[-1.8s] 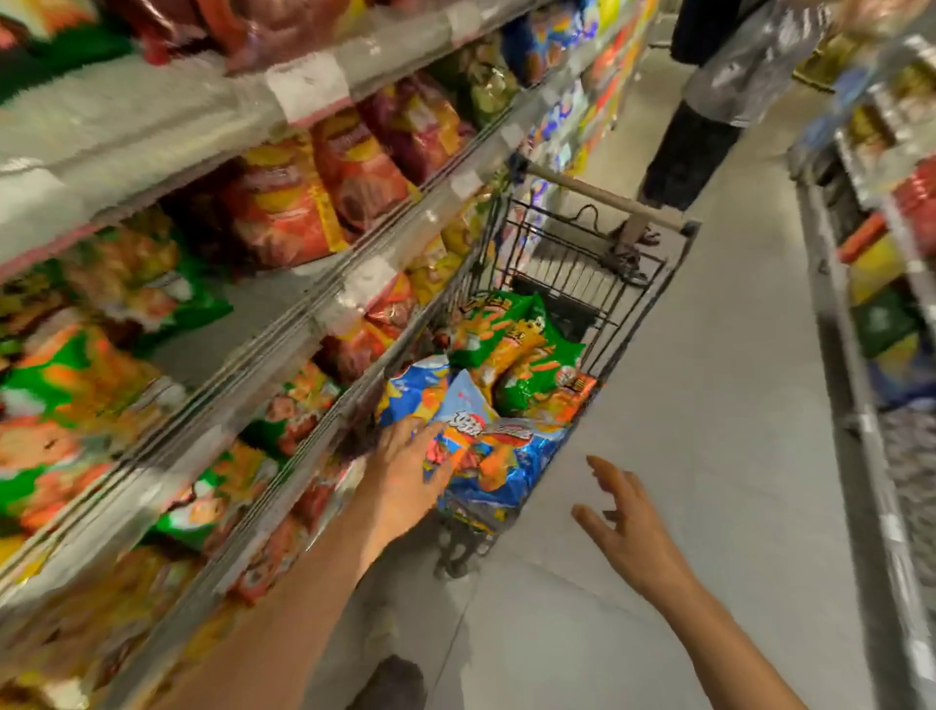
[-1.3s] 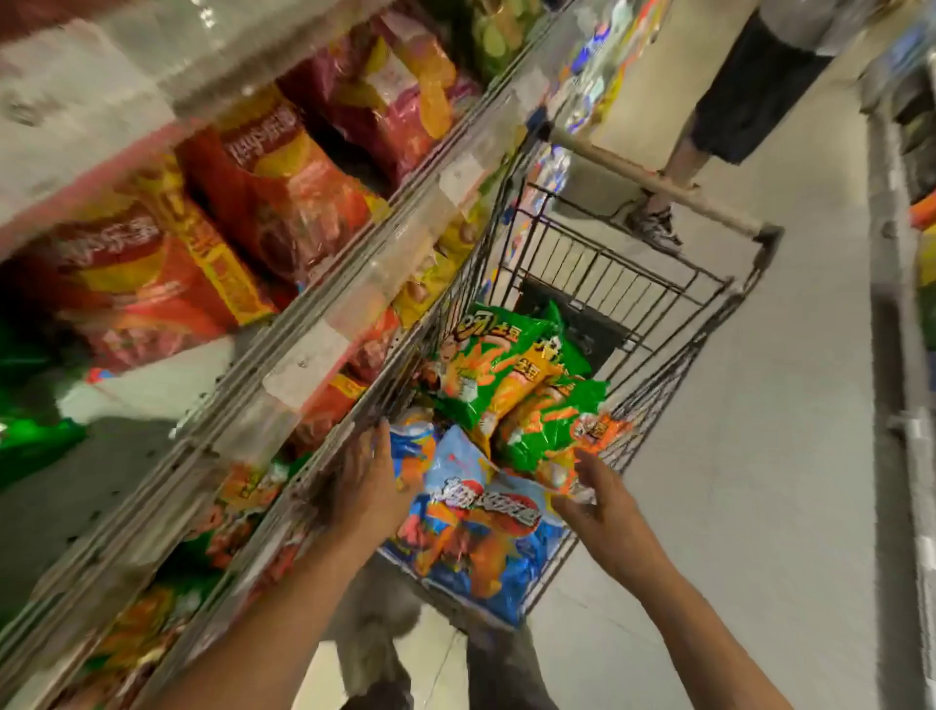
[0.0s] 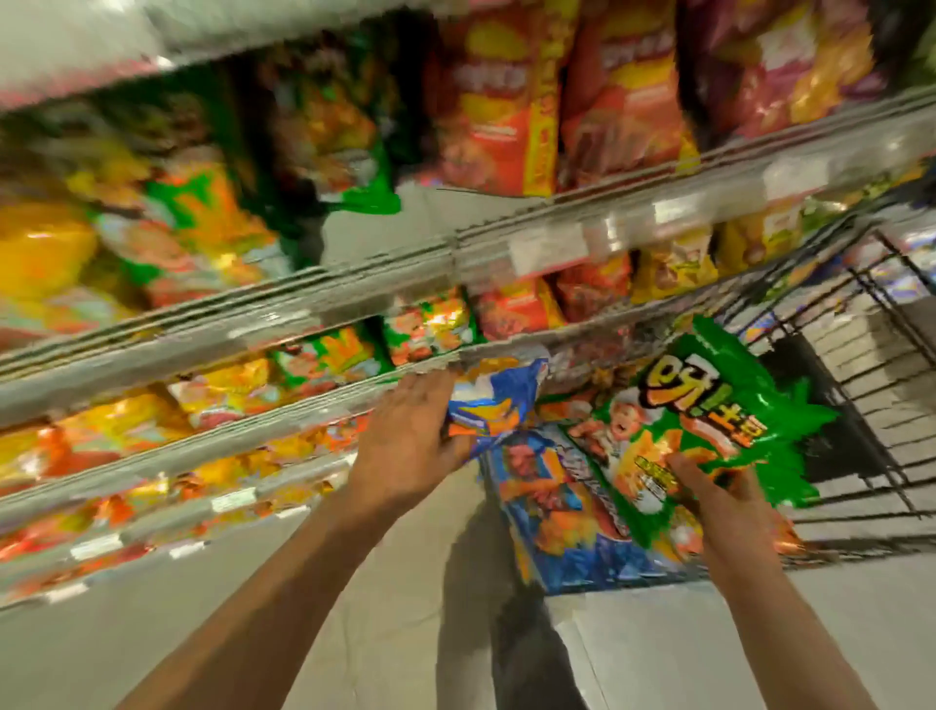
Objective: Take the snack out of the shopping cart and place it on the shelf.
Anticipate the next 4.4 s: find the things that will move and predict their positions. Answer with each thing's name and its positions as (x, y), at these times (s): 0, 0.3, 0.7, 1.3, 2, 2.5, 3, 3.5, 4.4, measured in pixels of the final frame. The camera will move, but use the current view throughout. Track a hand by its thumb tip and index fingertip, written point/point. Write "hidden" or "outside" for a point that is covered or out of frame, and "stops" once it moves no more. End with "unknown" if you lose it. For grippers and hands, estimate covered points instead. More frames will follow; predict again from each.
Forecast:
green potato sticks bag: (684, 427) (529, 482) (419, 375) (425, 211) (385, 185) (382, 188) (364, 180) stops
blue potato chips bag: (490, 403) (246, 507) (17, 576) (167, 367) (171, 339) (134, 367) outside outside outside
left hand: (467, 434)/(452, 386) (191, 564)/(175, 517) outside (148, 397)/(112, 340) (164, 342)/(123, 298) (141, 361)/(92, 317) outside outside outside
right hand: (669, 459)/(684, 454) (514, 526)/(524, 526) (424, 415)/(428, 405) (444, 200)/(432, 188) (389, 146)/(377, 120) (405, 169)/(433, 145) (154, 286)/(167, 239) outside outside

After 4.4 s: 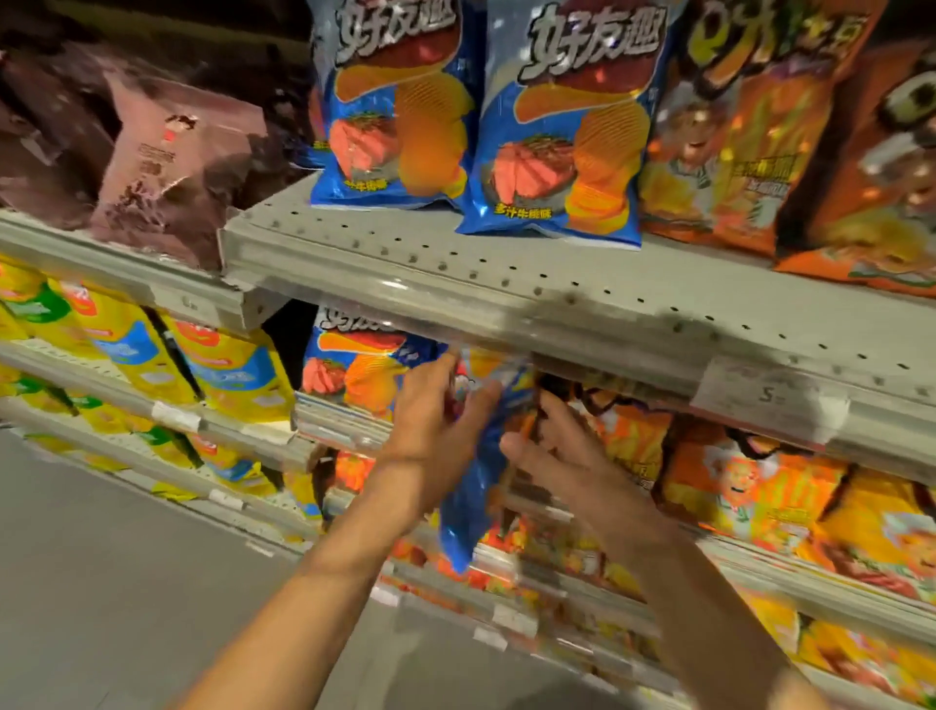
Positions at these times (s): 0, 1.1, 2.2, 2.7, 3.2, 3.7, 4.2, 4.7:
blue potato chips bag: (483, 447) (451, 387) (458, 393) (459, 392) (465, 393) (515, 434) hidden hidden
left hand: (489, 390)/(479, 383) (419, 448)/(414, 382) (461, 426)/(443, 345) (468, 425)/(448, 350) (471, 435)/(444, 346) outside/(884, 649) outside outside
right hand: (496, 446)/(516, 393) (480, 392)/(514, 373) (484, 380)/(494, 388) (463, 402)/(499, 386) (480, 392)/(502, 378) outside outside outside

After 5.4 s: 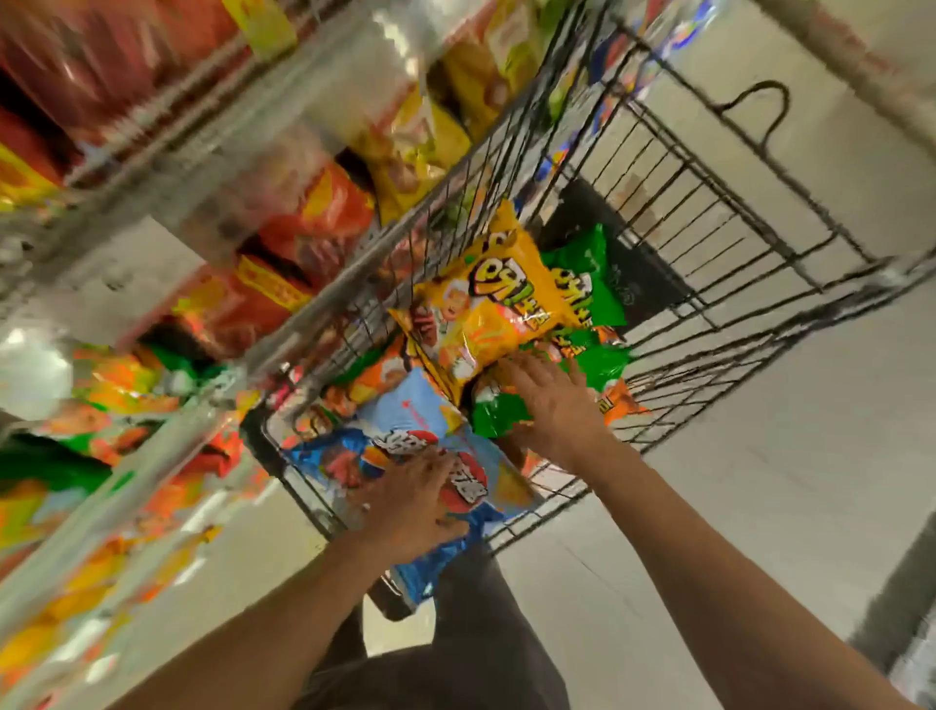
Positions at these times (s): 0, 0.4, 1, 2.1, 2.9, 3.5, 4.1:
green potato sticks bag: (548, 384) (543, 375) (453, 434) hidden hidden hidden hidden
blue potato chips bag: (417, 468) (416, 470) (327, 540) hidden hidden hidden hidden
left hand: (467, 521)/(449, 445) (467, 511)/(455, 445) (280, 561)/(292, 563) unknown
right hand: (509, 430)/(506, 355) (532, 402)/(500, 342) (481, 497)/(476, 406) unknown

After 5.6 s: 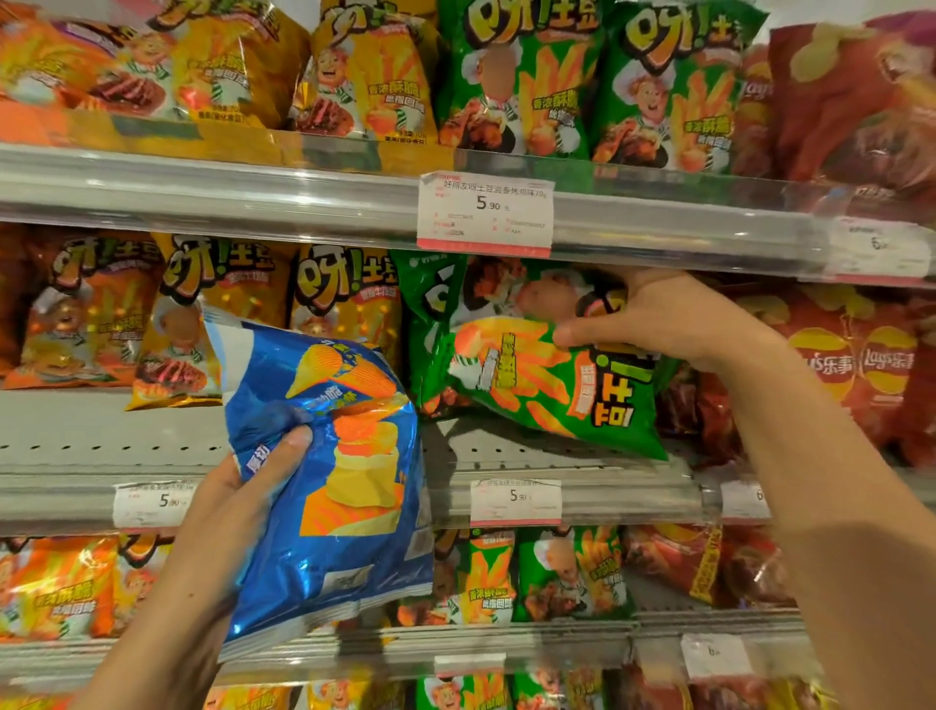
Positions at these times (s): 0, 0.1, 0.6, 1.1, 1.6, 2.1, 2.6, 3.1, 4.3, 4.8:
green potato sticks bag: (544, 356) (535, 352) (511, 353) (533, 366) (567, 364) (565, 367) (544, 370) (530, 364) (524, 356) (526, 352)
blue potato chips bag: (331, 476) (334, 477) (318, 492) (335, 491) (357, 479) (367, 484) (354, 485) (339, 493) (338, 484) (337, 485)
left hand: (298, 431)/(316, 422) (305, 431)/(322, 422) (289, 439)/(307, 433) (306, 440)/(322, 441) (331, 435)/(343, 428) (343, 435)/(355, 428) (329, 436)/(341, 429) (309, 440)/(324, 442) stops
right hand: (552, 339)/(568, 283) (543, 336)/(560, 275) (528, 343)/(557, 282) (532, 356)/(577, 354) (570, 383)/(594, 359) (568, 395)/(593, 368) (568, 385)/(578, 346) (584, 363)/(570, 297) (541, 358)/(544, 367) (547, 356)/(548, 353)

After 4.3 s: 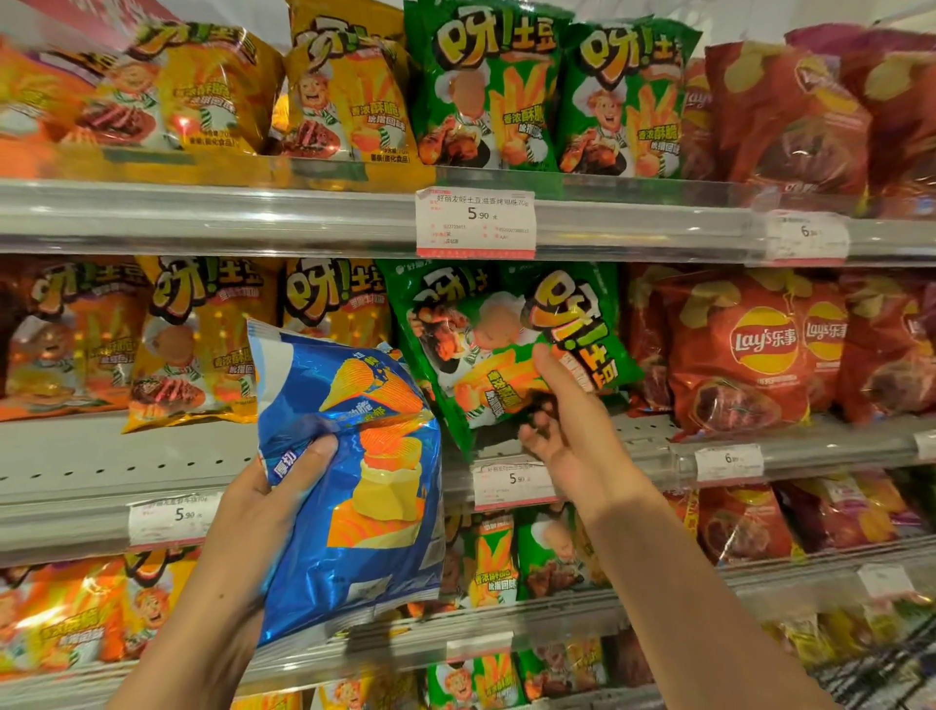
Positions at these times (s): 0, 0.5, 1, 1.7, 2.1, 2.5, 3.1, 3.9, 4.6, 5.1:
green potato sticks bag: (515, 348) (515, 345) (446, 351) (478, 376) (580, 353) (593, 356) (607, 354) (575, 352) hidden hidden
blue potato chips bag: (354, 480) (352, 481) (268, 480) (267, 496) (331, 494) (381, 491) (412, 476) (329, 483) outside outside
left hand: (322, 439)/(333, 434) (326, 440)/(337, 438) (247, 431)/(258, 406) (240, 456)/(256, 443) (304, 451)/(315, 442) (357, 439)/(368, 434) (391, 428)/(402, 430) (306, 445)/(318, 427) outside outside
right hand: (529, 350)/(531, 359) (533, 348)/(533, 346) (455, 360)/(457, 352) (518, 359)/(505, 352) (606, 326)/(611, 313) (611, 339)/(624, 327) (576, 369)/(632, 295) (443, 424)/(447, 375) outside outside

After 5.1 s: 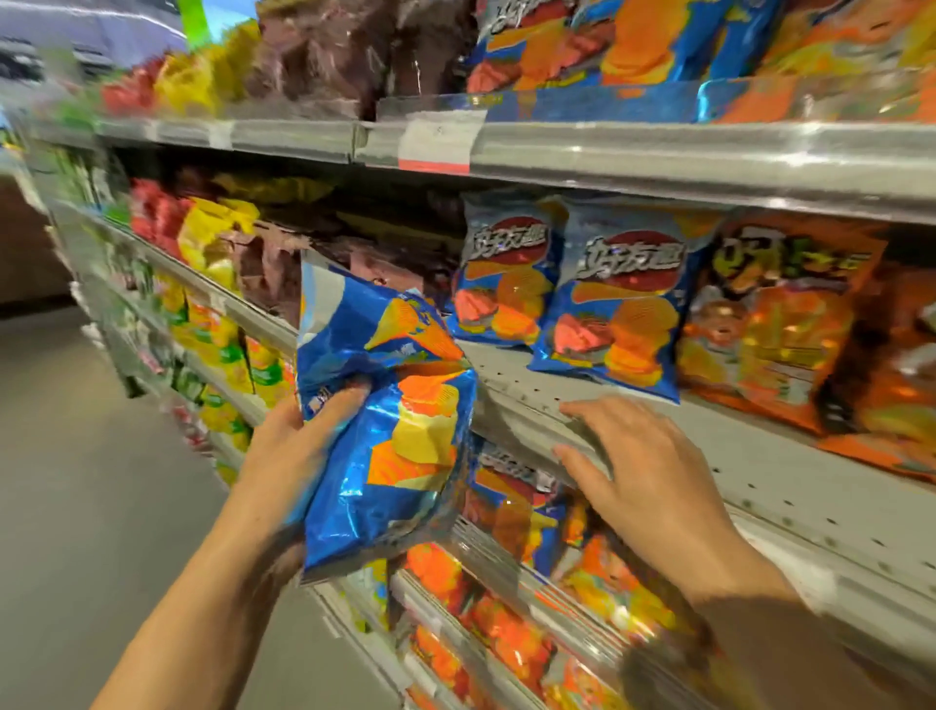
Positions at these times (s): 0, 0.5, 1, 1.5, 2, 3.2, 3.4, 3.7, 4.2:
blue potato chips bag: (386, 417) (478, 267) (440, 280) (446, 271) (448, 269) (447, 275) (436, 269) (442, 268) (466, 282)
left hand: (360, 388)/(370, 374) (480, 260)/(473, 219) (523, 280)/(551, 254) (439, 306)/(469, 271) (439, 326)/(463, 282) (461, 253)/(464, 248) (449, 261)/(429, 216) (460, 301)/(470, 261) (621, 439)/(642, 354)
right hand: (561, 453)/(562, 413) (547, 415)/(549, 402) (568, 418)/(559, 362) (464, 309)/(499, 291) (491, 244)/(559, 222) (452, 323)/(510, 273) (458, 318)/(522, 269) (482, 294)/(524, 268) (659, 434)/(738, 377)

